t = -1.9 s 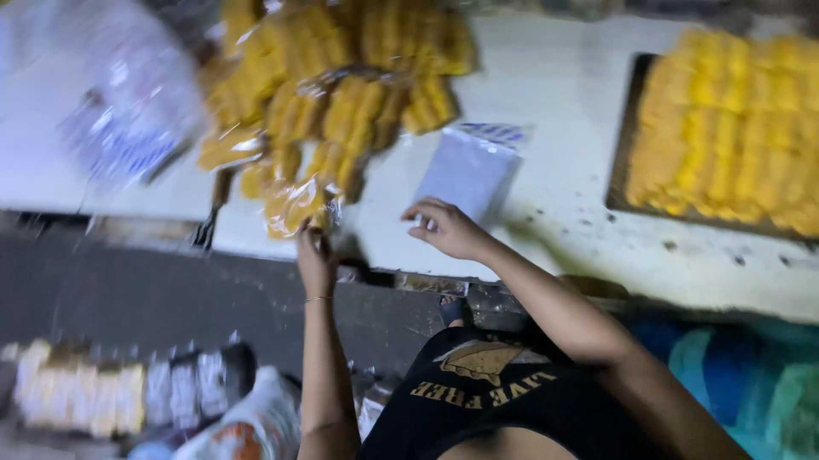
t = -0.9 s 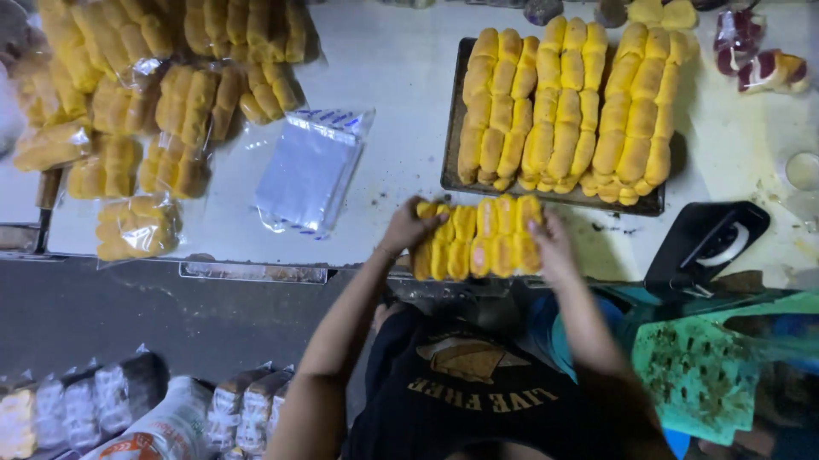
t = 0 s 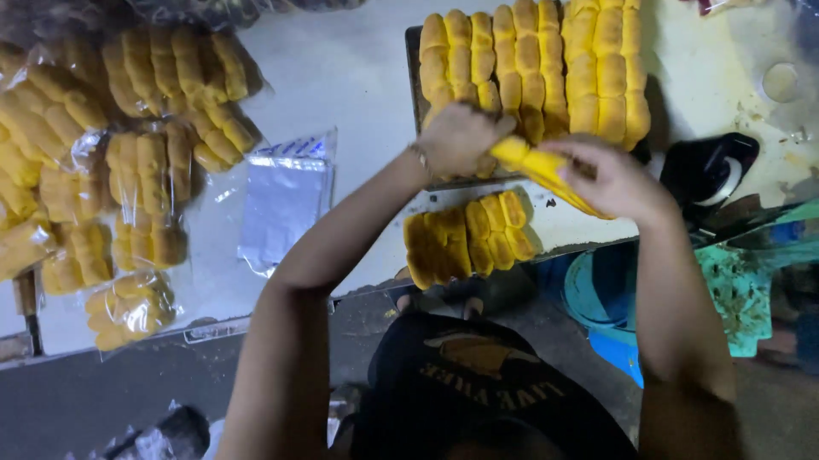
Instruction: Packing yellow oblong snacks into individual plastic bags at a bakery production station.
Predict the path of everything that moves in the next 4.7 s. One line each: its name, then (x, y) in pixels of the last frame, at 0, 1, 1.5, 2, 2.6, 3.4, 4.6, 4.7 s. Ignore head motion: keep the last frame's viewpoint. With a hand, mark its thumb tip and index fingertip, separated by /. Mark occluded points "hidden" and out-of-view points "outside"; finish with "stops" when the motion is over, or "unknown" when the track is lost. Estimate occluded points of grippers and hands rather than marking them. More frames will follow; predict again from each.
block of yellow rolls: (493, 144) (443, 247) (443, 247) hidden hidden hidden hidden hidden
block of yellow rolls: (567, 179) (500, 233) (500, 233) hidden hidden hidden hidden hidden
block of yellow rolls: hidden (608, 9) (525, 126) (437, 243) (433, 251) hidden hidden hidden
block of yellow rolls: hidden (621, 96) (599, 183) (506, 234) (481, 250) hidden hidden hidden
block of yellow rolls: hidden hidden hidden hidden (454, 46) (446, 247) hidden hidden
block of yellow rolls: hidden hidden hidden hidden (469, 120) (513, 242) hidden hidden
block of yellow rolls: hidden hidden hidden hidden hidden hidden (474, 203) (469, 232)
block of yellow rolls: hidden hidden hidden hidden hidden hidden (582, 220) (561, 233)
left hand: (499, 154)/(505, 134) (446, 217)/(427, 182) (532, 146)/(552, 123) (443, 222)/(415, 209) (405, 173)/(386, 137) (440, 222)/(411, 216) (473, 194)/(441, 174) (457, 198)/(422, 190)
right hand: (550, 182)/(537, 144) (566, 88)/(582, 63) (580, 174)/(578, 139) (513, 195)/(515, 177) (432, 110)/(428, 82) (541, 216)/(548, 203) (553, 190)/(551, 163) (546, 194)/(546, 174)

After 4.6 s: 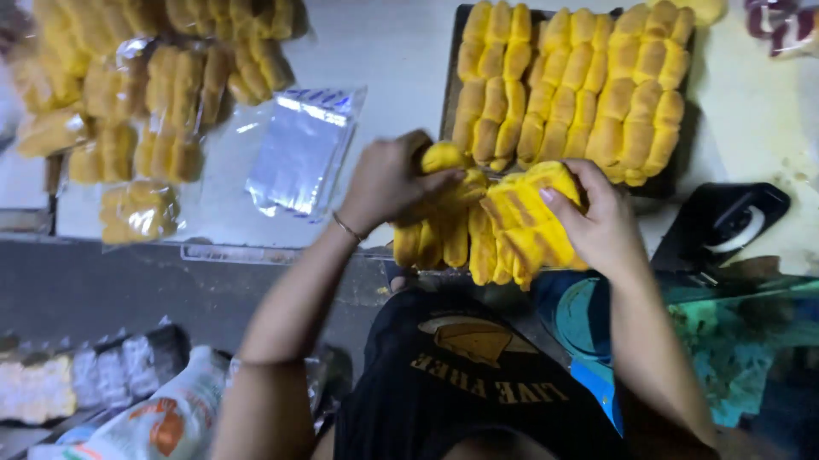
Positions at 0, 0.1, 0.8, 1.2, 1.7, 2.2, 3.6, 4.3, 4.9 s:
block of yellow rolls: (442, 179) (433, 208) (420, 215) stops
block of yellow rolls: (537, 220) (516, 228) (505, 230) stops
block of yellow rolls: hidden hidden (642, 39) (537, 105) (423, 220) (403, 223) (403, 223) (403, 223) (362, 237)
block of yellow rolls: hidden hidden (638, 123) (616, 151) (501, 237) (489, 243) stops
clear plastic bag: hidden hidden hidden hidden hidden hidden (296, 166) (399, 275) (395, 244)
left hand: (462, 181)/(437, 155) (448, 183)/(419, 168) (528, 90)/(570, 43) (538, 136)/(533, 87) (422, 189)/(389, 166) (484, 124)/(465, 93) (276, 243)/(272, 236) (362, 281)/(367, 275) (300, 237)/(301, 231)
right hand: (543, 198)/(549, 170) (536, 201)/(545, 182) (613, 103)/(637, 77) (642, 149)/(637, 114) (545, 213)/(552, 194) (524, 144)/(523, 124) (265, 277)/(250, 244) (414, 300)/(413, 297) (387, 245)/(388, 249)

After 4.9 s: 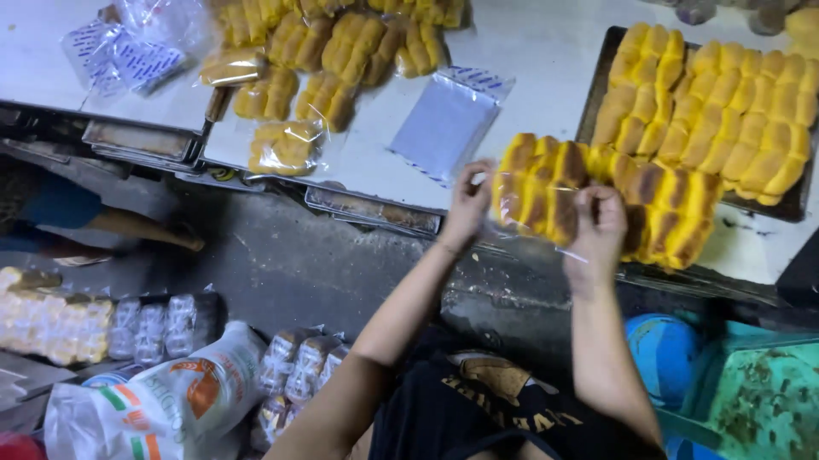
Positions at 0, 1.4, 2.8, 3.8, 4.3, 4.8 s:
block of yellow rolls: (540, 188) (278, 62) stops
block of yellow rolls: (668, 213) (668, 213) (668, 213) (378, 145) (370, 109) (370, 109)
clear plastic bag: (535, 217) (277, 65) stops
clear plastic bag: hidden (481, 285) (580, 285) (382, 146) (369, 111) (369, 111)
clear plastic bag: hidden hidden hidden hidden (458, 260) (509, 313)
left hand: (492, 173)/(491, 170) (518, 223)/(533, 222) (606, 241)/(602, 237) (347, 154)/(334, 143) (473, 204)/(479, 200) (549, 230)/(546, 254)
right hand: (581, 190)/(583, 193) (539, 225)/(542, 215) (680, 261)/(685, 264) (394, 164)/(401, 140) (476, 219)/(481, 211) (616, 244)/(605, 263)

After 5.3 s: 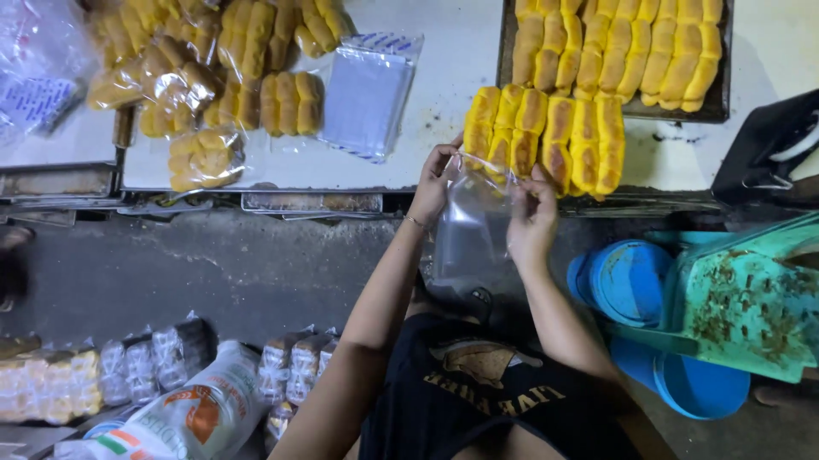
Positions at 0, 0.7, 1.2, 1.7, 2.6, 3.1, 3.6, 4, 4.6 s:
block of yellow rolls: hidden hidden (502, 140) (502, 140) (502, 140) (502, 140) (502, 140) (466, 167) outside
block of yellow rolls: (504, 132) (382, 89) outside outside hidden hidden hidden hidden hidden
clear plastic bag: (476, 217) (388, 111) outside outside hidden hidden hidden hidden hidden
clear plastic bag: hidden hidden (428, 232) (563, 255) outside hidden hidden hidden hidden
clear plastic bag: hidden hidden hidden hidden hidden (439, 235) (484, 216) (462, 215) outside
left hand: (463, 154)/(463, 156) (298, 64)/(283, 67) (445, 193)/(440, 199) (549, 182)/(548, 180) (321, 55)/(315, 54) (445, 194)/(440, 211) (461, 160)/(462, 159) (423, 153)/(420, 153) (311, 69)/(303, 76)
right hand: (517, 187)/(523, 187) (377, 46)/(385, 41) (466, 206)/(471, 212) (608, 193)/(612, 194) (328, 66)/(343, 4) (489, 185)/(490, 203) (525, 180)/(527, 177) (517, 156)/(518, 157) (310, 73)/(302, 43)

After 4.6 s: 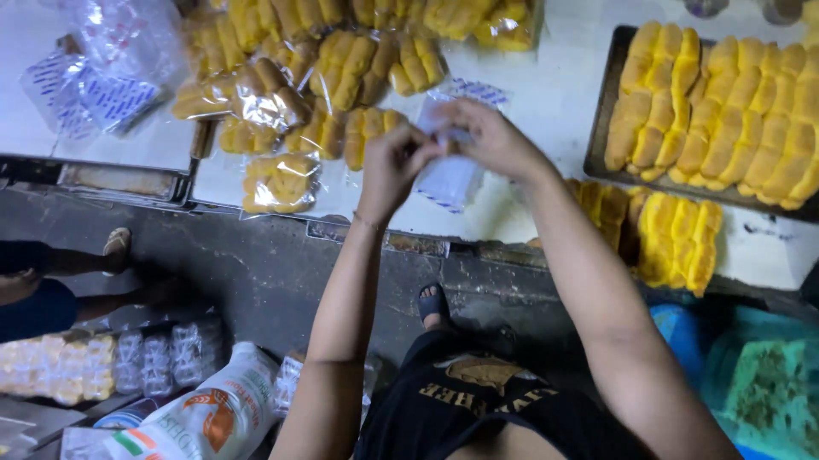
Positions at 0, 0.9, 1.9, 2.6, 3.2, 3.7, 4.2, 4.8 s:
block of yellow rolls: hidden (588, 225) (588, 225) (588, 225) (588, 225) (551, 219) hidden hidden
block of yellow rolls: (677, 240) (674, 243) (501, 26) hidden hidden hidden hidden hidden
clear plastic bag: (448, 160) (635, 316) (501, 32) hidden hidden hidden hidden hidden
clear plastic bag: hidden hidden hidden (518, 323) (563, 304) (541, 266) hidden hidden
left hand: (446, 147)/(434, 151) (647, 272)/(644, 267) (432, 162)/(437, 150) (505, 283)/(507, 285) (558, 257)/(558, 251) (517, 203)/(517, 200) (400, 114)/(390, 96) (469, 247)/(483, 242)
right hand: (441, 147)/(437, 116) (711, 291)/(710, 295) (459, 167)/(460, 162) (528, 288)/(525, 286) (596, 274)/(602, 277) (587, 224)/(591, 227) (439, 73)/(449, 61) (491, 251)/(491, 243)

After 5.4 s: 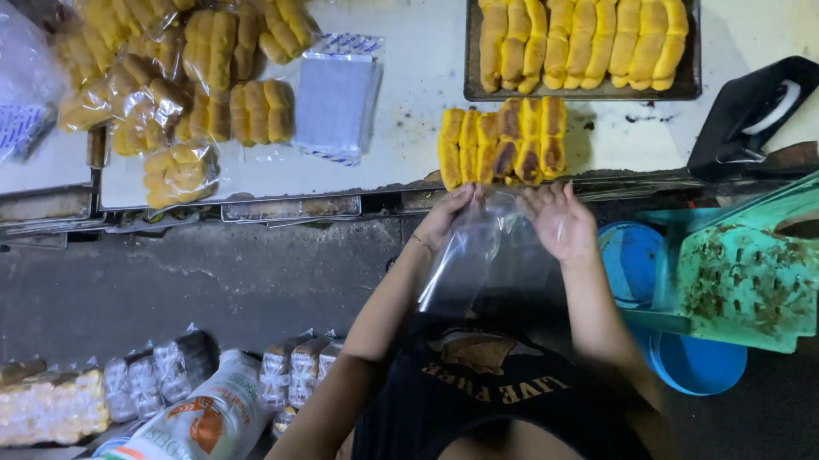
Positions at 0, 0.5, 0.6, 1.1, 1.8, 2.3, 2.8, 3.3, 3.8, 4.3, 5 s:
block of yellow rolls: (467, 147) (467, 147) (467, 147) (467, 147) (467, 147) (467, 147) (467, 147) (467, 147) (454, 153) (317, 177) hidden
block of yellow rolls: (531, 139) (524, 167) (512, 160) (378, 139) (367, 152) (211, 97) (219, 113) stops
clear plastic bag: (476, 253) (519, 227) (515, 227) (391, 194) (375, 185) (217, 98) (215, 115) stops
clear plastic bag: hidden hidden hidden hidden hidden hidden (359, 233) (454, 233) (450, 217) (311, 183) hidden
left hand: (473, 184)/(478, 195) (477, 164)/(477, 164) (458, 158)/(466, 161) (343, 112)/(362, 112) (327, 148)/(322, 145) (184, 132)/(160, 119) (347, 206)/(350, 206) (432, 182)/(432, 178) (418, 165)/(418, 164) (257, 149)/(255, 144) (323, 168)/(324, 165)
right hand: (562, 182)/(553, 188) (558, 172)/(559, 173) (545, 162)/(546, 165) (355, 97)/(356, 99) (368, 135)/(372, 134) (175, 105)/(158, 65) (363, 217)/(360, 200) (481, 188)/(485, 189) (483, 168)/(485, 168) (330, 122)/(330, 114) (348, 164)/(348, 171)

